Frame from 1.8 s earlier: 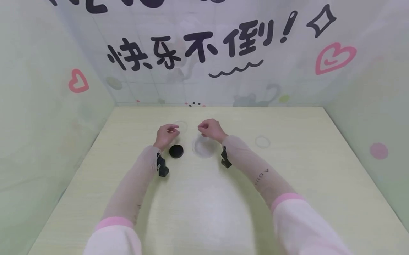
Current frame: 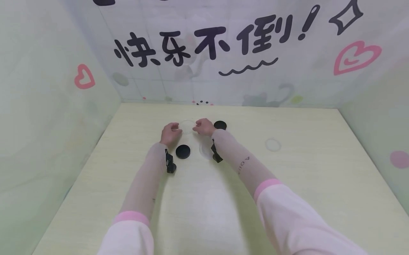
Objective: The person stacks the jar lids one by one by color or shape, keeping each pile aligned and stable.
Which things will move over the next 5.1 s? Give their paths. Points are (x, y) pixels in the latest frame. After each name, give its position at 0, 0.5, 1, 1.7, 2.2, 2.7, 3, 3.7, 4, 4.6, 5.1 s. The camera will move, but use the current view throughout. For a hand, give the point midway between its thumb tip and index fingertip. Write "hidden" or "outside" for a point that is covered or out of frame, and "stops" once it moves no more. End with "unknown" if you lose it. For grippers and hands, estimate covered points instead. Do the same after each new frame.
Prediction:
large clear plastic lid: (187, 127) (189, 129) (189, 132) (189, 132) (190, 133) (191, 131) (194, 128) (203, 129) (207, 130) (213, 142) (214, 145)
left hand: (180, 127) (181, 129) (182, 130) (182, 132) (181, 132) (183, 128) (185, 126) (195, 127) (198, 130) (204, 140) (205, 142)
right hand: (193, 125) (196, 128) (198, 131) (198, 131) (199, 131) (200, 126) (203, 123) (213, 124) (217, 127) (223, 139) (224, 142)

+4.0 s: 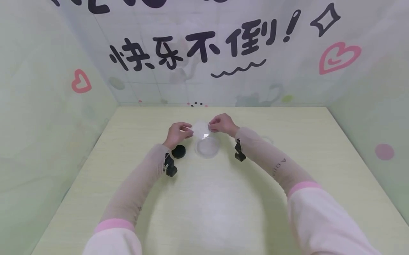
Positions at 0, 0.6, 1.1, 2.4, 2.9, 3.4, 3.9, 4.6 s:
large clear plastic lid: (201, 130) (207, 141) (207, 144) stops
left hand: (192, 129) (198, 139) (199, 142) (200, 143) (200, 141) (205, 135) (217, 130) (240, 134)
right hand: (210, 126) (216, 138) (217, 141) (218, 143) (219, 142) (224, 138) (237, 134) (264, 130)

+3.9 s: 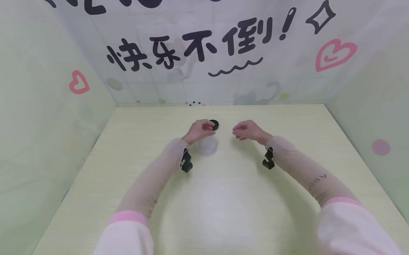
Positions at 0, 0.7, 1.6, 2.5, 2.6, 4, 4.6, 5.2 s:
small clear plastic lid: (264, 139) (264, 139) (264, 139) (265, 139) (265, 139) (255, 144) (251, 145) (245, 141)
left hand: (215, 129) (238, 132) (254, 139) (262, 138) (261, 139) (250, 142) (247, 143) (241, 137)
right hand: (234, 132) (261, 128) (274, 131) (271, 136) (271, 136) (260, 141) (257, 141) (252, 136)

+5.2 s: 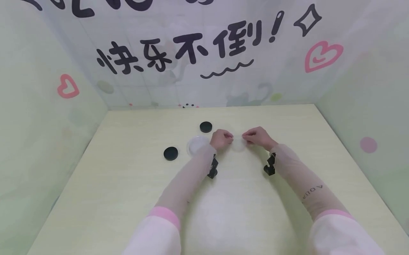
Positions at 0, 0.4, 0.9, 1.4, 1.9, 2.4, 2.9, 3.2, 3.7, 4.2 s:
small clear plastic lid: (238, 142) (231, 138) (218, 137) (206, 139) (201, 143) stops
left hand: (234, 139) (227, 134) (214, 133) (202, 135) (196, 138) (194, 140) (194, 141) (194, 141) (192, 139) (194, 134)
right hand: (244, 137) (237, 133) (225, 132) (212, 135) (206, 138) (204, 140) (203, 140) (204, 140) (204, 140) (209, 138)

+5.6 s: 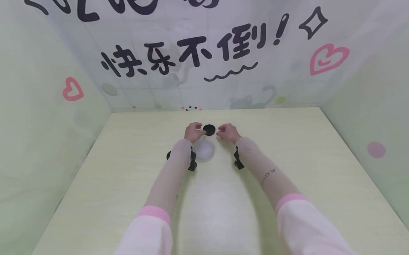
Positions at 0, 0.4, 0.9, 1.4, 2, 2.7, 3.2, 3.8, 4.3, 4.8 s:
black jar lid: (209, 130) (209, 130) (210, 130) (212, 131) (216, 134) (216, 135) (216, 134) (211, 129) (207, 130) (198, 131)
left hand: (204, 128) (205, 129) (207, 130) (209, 130) (212, 133) (212, 134) (211, 132) (207, 127) (202, 128) (192, 130)
right hand: (218, 131) (216, 131) (216, 131) (218, 131) (223, 133) (223, 134) (223, 133) (218, 128) (214, 127) (204, 129)

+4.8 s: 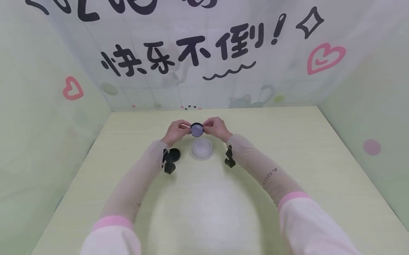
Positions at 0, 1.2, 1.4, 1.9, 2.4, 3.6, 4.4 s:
black jar lid: (197, 130) (176, 147) (175, 148) (173, 151) stops
left hand: (191, 128) (170, 145) (169, 146) (166, 149) stops
right hand: (203, 128) (182, 143) (181, 145) (178, 149) stops

